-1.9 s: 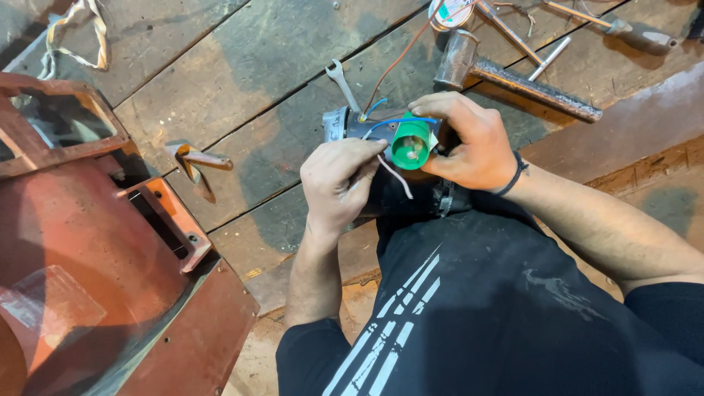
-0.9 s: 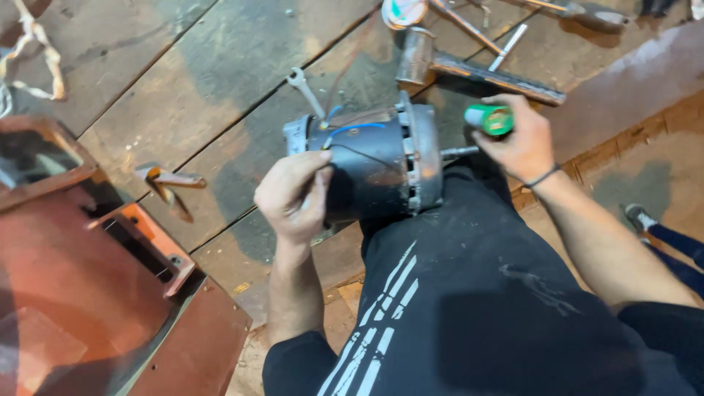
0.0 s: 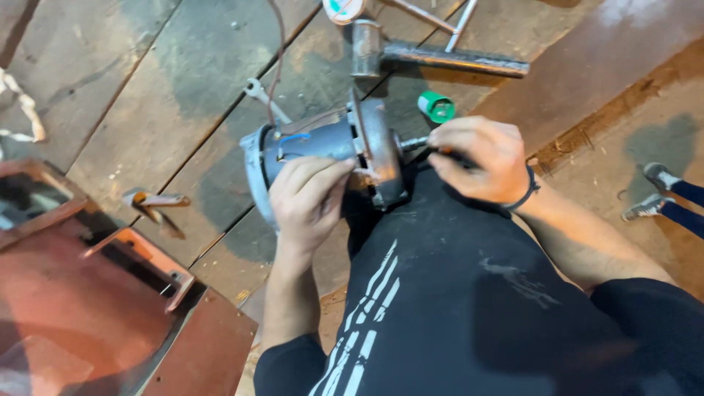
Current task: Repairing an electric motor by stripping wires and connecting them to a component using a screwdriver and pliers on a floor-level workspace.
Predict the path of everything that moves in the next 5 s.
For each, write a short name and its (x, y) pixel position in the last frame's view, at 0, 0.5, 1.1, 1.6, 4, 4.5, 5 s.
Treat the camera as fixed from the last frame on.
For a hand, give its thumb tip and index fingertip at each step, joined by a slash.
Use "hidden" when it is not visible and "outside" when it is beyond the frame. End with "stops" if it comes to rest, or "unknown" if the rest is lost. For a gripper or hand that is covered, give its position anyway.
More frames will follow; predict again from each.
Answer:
pink motor lead wire: (330, 167) (344, 168) (357, 176) (335, 173) hidden (338, 150) (332, 159)
left hand: (343, 167)/(352, 161) (356, 170)/(367, 161) (363, 173)/(368, 171) (340, 175)/(337, 170) unknown
right hand: (434, 152)/(433, 140) (382, 174)/(375, 165) (383, 182)/(387, 180) (515, 55)/(513, 57) unknown

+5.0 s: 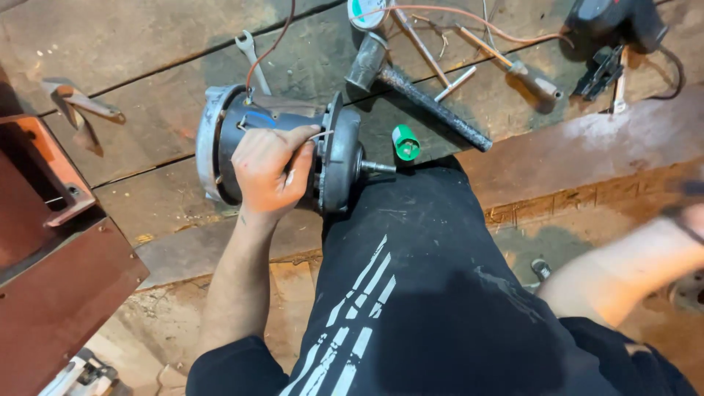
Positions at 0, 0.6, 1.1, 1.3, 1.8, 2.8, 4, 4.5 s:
blue-handled cutting pliers: hidden (482, 196) (368, 168) (339, 169) (326, 169) (330, 168) (331, 183) (338, 187)
pink motor lead wire: (308, 137) (282, 147) (288, 162) (286, 161) (289, 159) (294, 157) (294, 164) (291, 166)
left hand: (310, 145)/(316, 134) (308, 144)/(307, 132) (304, 164)/(306, 157) (301, 166)/(301, 159) (290, 170)/(302, 158) (288, 168)/(288, 167) (284, 171)/(296, 162) (299, 176)/(306, 170)

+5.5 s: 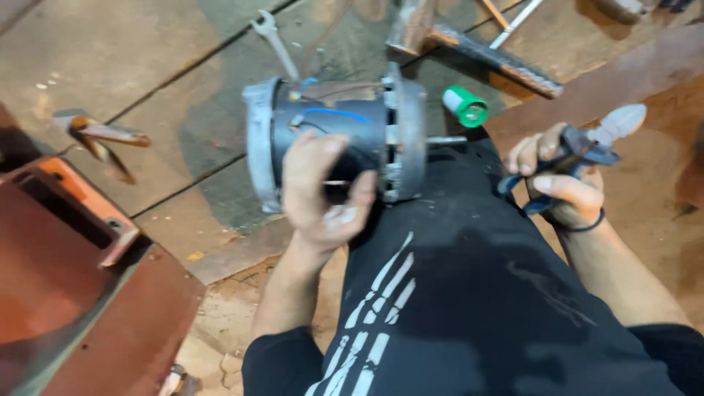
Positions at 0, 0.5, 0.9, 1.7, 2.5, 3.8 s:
blue-handled cutting pliers: (577, 151) (656, 90) (623, 113) (670, 106) (588, 140) (480, 174)
long loose pink wire: hidden outside outside outside (485, 197) (535, 131)
pink motor lead wire: (334, 183) (148, 147) stops
left hand: (370, 172)/(338, 147) (375, 230)/(340, 220) (608, 84)/(618, 52) outside (403, 286)/(406, 274) (464, 213)/(476, 216)
right hand: (543, 183)/(549, 155) (621, 106)/(627, 91) (614, 131)/(594, 111) (654, 137)/(640, 100) (545, 158)/(529, 103) (480, 197)/(462, 163)

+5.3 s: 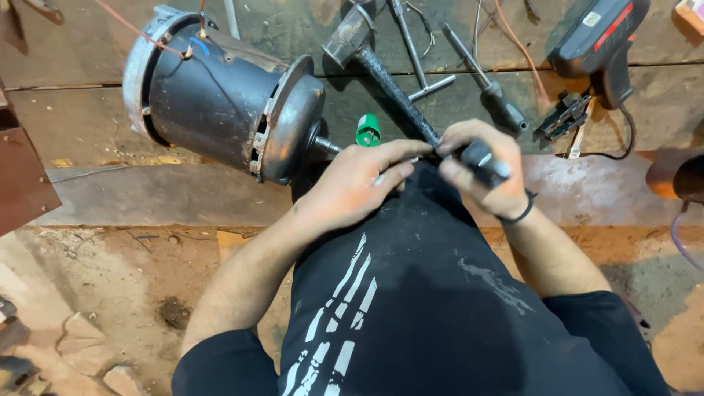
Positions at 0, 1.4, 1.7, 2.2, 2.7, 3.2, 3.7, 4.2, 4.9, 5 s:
blue-handled cutting pliers: (482, 162) (431, 183) (430, 184) (433, 188) (432, 190) (423, 192) (423, 196) (425, 195) (431, 216) (557, 184)
short pink wire piece: hidden (418, 189) (412, 193) (413, 200) (412, 203) (401, 207) (400, 212) (402, 215) (411, 233) (350, 240)
left hand: (409, 170)/(430, 149) (407, 192)/(417, 189) (401, 194)/(416, 187) (402, 198)/(420, 191) (405, 199)/(418, 190) (397, 204)/(401, 217) (400, 215)/(397, 221) (399, 210)/(400, 215) (388, 236)/(392, 241) (351, 239)/(359, 240)
right hand: (436, 164)/(445, 152) (412, 183)/(419, 149) (413, 175)/(422, 141) (395, 182)/(426, 138) (423, 170)/(422, 151) (408, 170)/(411, 135) (411, 173)/(409, 155) (411, 163)/(408, 154) (423, 204)/(435, 191) (496, 190)/(514, 172)

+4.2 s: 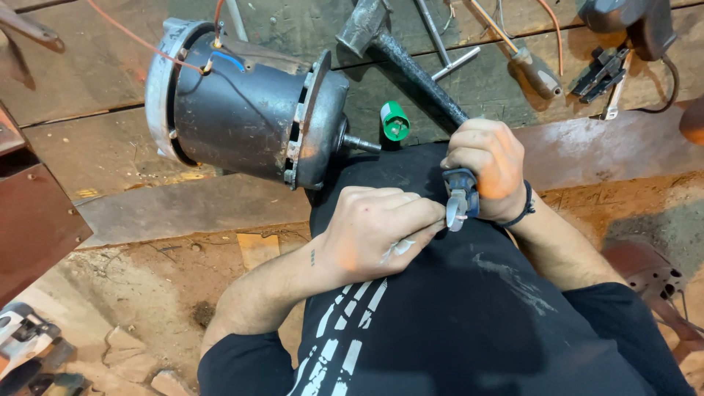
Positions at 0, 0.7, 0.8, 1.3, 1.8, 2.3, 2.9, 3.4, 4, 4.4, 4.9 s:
blue-handled cutting pliers: (460, 194) (466, 211) (602, 165) (471, 170) (474, 215) (462, 201) (474, 184) (460, 186) (470, 200) (475, 179) (519, 148)
short pink wire piece: (441, 221) (451, 237) (389, 249) (419, 206) (421, 210) (421, 186) (412, 181) (414, 181) (425, 188) (427, 181) (400, 185)
left hand: (438, 216)/(439, 220) (428, 243)/(432, 246) (390, 248)/(398, 248) (412, 211)/(418, 205) (415, 213)/(418, 213) (410, 192)/(419, 186) (397, 181)/(407, 175) (406, 185)/(413, 182) (415, 189)/(427, 177) (425, 171)/(424, 172) (392, 180)/(401, 174)
right hand: (442, 162)/(437, 152) (456, 200)/(468, 185) (533, 176)/(553, 157) (448, 179)/(447, 154) (437, 212)/(438, 213) (448, 208)/(436, 180) (431, 182)/(435, 163) (425, 180)/(428, 177) (432, 183)/(436, 180) (432, 177)/(435, 174) (471, 155)/(469, 156)

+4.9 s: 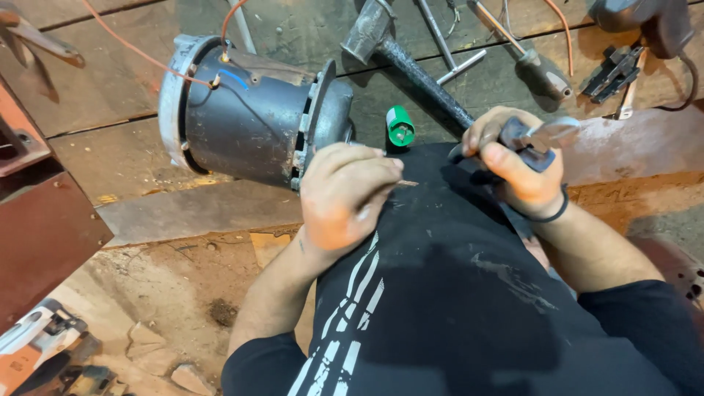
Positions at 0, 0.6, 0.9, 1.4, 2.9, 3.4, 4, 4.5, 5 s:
blue-handled cutting pliers: (526, 142) (490, 167) (496, 176) (504, 183) (550, 152) (565, 156) (544, 155) (552, 158) (473, 169)
short pink wire piece: (400, 183) (407, 161) (412, 161) (407, 167) (463, 182) (465, 173) (446, 170) (456, 167) (461, 165)
left hand: (392, 179)/(401, 172) (347, 179)/(331, 173) (359, 168)/(343, 162) (381, 190)/(362, 176) (420, 190)/(412, 186) (412, 190)/(415, 187) (404, 198)/(400, 199) (443, 186)/(455, 169) (447, 172)/(466, 170)
right hand: (476, 150)/(474, 151) (444, 171)/(441, 155) (453, 183)/(448, 166) (466, 191)/(463, 172) (498, 171)/(508, 139) (507, 152)/(529, 139) (492, 140)/(529, 130) (496, 168)/(517, 135) (455, 186)/(452, 144)

